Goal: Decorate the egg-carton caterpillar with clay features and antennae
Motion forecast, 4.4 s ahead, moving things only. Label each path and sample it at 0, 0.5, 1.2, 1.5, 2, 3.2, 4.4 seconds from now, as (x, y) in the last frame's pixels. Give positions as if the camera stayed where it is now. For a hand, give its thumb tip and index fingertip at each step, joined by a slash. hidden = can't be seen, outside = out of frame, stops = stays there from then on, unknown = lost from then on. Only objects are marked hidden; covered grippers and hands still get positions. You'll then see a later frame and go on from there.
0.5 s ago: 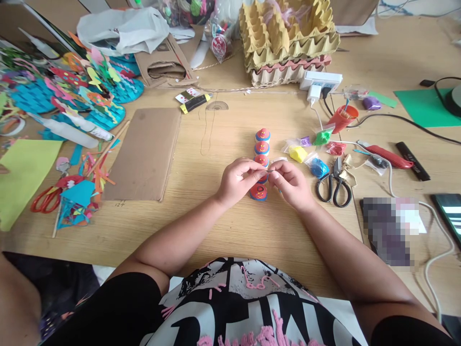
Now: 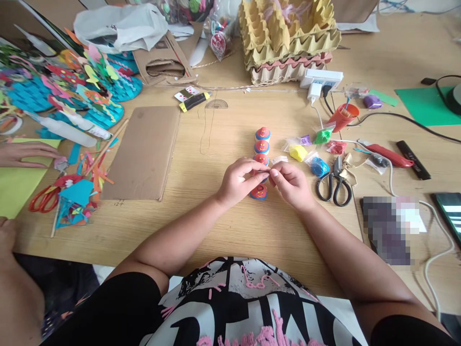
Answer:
thin dark clay strip: (267, 171) (282, 168) (266, 170) (267, 169) (276, 167) (270, 174) (268, 172)
left hand: (269, 174)/(269, 171) (263, 169)/(264, 169) (266, 172)/(269, 166) (265, 171)/(266, 170) (262, 168)/(264, 161) (270, 177)/(271, 174) (267, 170)/(264, 174)
right hand: (270, 170)/(272, 182) (286, 156)/(283, 169) (268, 170)/(270, 174) (269, 168)/(270, 175) (279, 161)/(277, 179) (274, 166)/(269, 186) (266, 175)/(265, 172)

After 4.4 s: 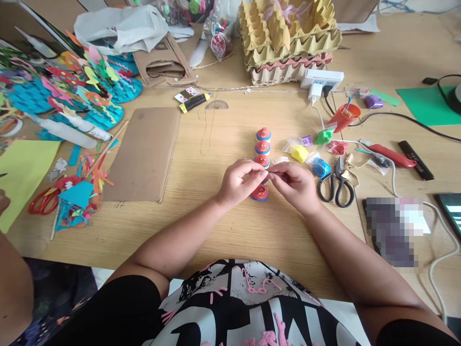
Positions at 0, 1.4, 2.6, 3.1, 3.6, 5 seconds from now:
right hand: (267, 176)/(266, 173) (277, 167)/(274, 189) (272, 172)/(274, 180) (275, 169)/(277, 182) (273, 175)/(275, 172) (279, 167)/(280, 187)

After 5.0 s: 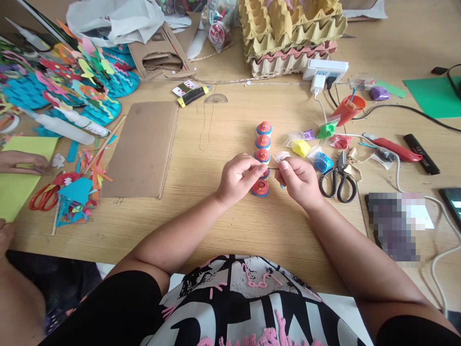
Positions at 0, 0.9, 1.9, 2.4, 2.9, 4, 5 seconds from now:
left hand: (268, 166)/(264, 173) (261, 159)/(267, 168) (264, 167)/(265, 169) (267, 167)/(268, 165) (269, 167)/(268, 166) (271, 169)/(269, 165) (265, 160)/(264, 162)
right hand: (280, 161)/(281, 181) (272, 167)/(278, 169) (269, 169)/(274, 167) (270, 168)/(273, 167) (272, 168)/(275, 166) (271, 167)/(273, 166) (270, 166)/(271, 168)

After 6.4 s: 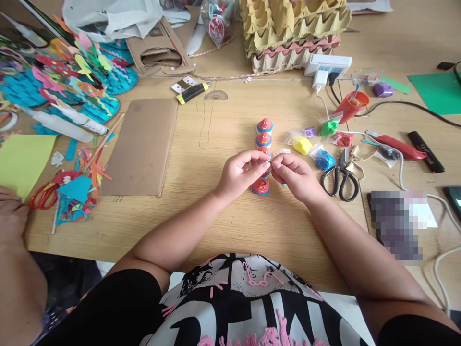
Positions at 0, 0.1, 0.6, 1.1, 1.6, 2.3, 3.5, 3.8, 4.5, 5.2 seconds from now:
left hand: (271, 164)/(269, 160) (271, 164)/(269, 163) (270, 161)/(270, 160) (268, 160)/(268, 162) (271, 163)/(269, 166) (272, 166)/(270, 166) (240, 141)/(237, 139) (269, 162)/(269, 156) (266, 161)/(268, 159) (263, 163)/(271, 154)
right hand: (272, 163)/(275, 173) (272, 164)/(274, 174) (274, 162)/(275, 172) (276, 160)/(276, 169) (275, 160)/(274, 173) (282, 155)/(279, 181) (276, 155)/(281, 166) (274, 160)/(276, 167) (272, 160)/(270, 167) (273, 159)/(273, 164)

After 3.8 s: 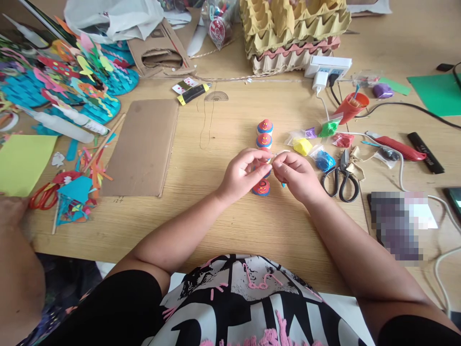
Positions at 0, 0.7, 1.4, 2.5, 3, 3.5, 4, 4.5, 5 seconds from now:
left hand: (270, 163)/(269, 157) (266, 162)/(269, 160) (264, 163)/(271, 155) (275, 172)/(275, 167) (272, 168)/(274, 162) (267, 162)/(266, 165) (268, 158)/(258, 178) (256, 150)/(265, 168) (257, 150)/(264, 166)
right hand: (274, 161)/(277, 168) (273, 161)/(271, 168) (273, 160)/(273, 164) (277, 158)/(277, 181) (273, 163)/(275, 170) (284, 152)/(274, 167) (260, 177)/(262, 166) (281, 156)/(283, 172) (277, 159)/(276, 170)

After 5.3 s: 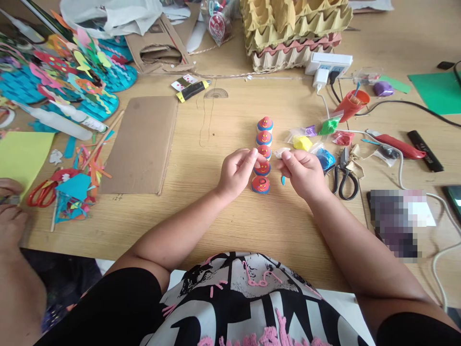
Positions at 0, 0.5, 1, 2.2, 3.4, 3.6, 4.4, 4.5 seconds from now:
thin dark clay strip: (278, 157) (276, 163) (269, 159) (271, 169) (269, 175) (271, 174) (272, 163) (270, 163)
left hand: (257, 148)/(264, 163) (275, 165)/(272, 164) (267, 156)/(267, 159) (273, 162)/(270, 163) (267, 155)/(264, 156) (261, 149)/(260, 151) (269, 157)/(265, 159) (268, 155)/(264, 159)
right hand: (280, 152)/(278, 168) (280, 154)/(277, 176) (276, 158)/(270, 161) (282, 154)/(275, 166) (271, 179)/(272, 182) (277, 178)/(276, 181) (273, 165)/(271, 163) (266, 166)/(270, 163)

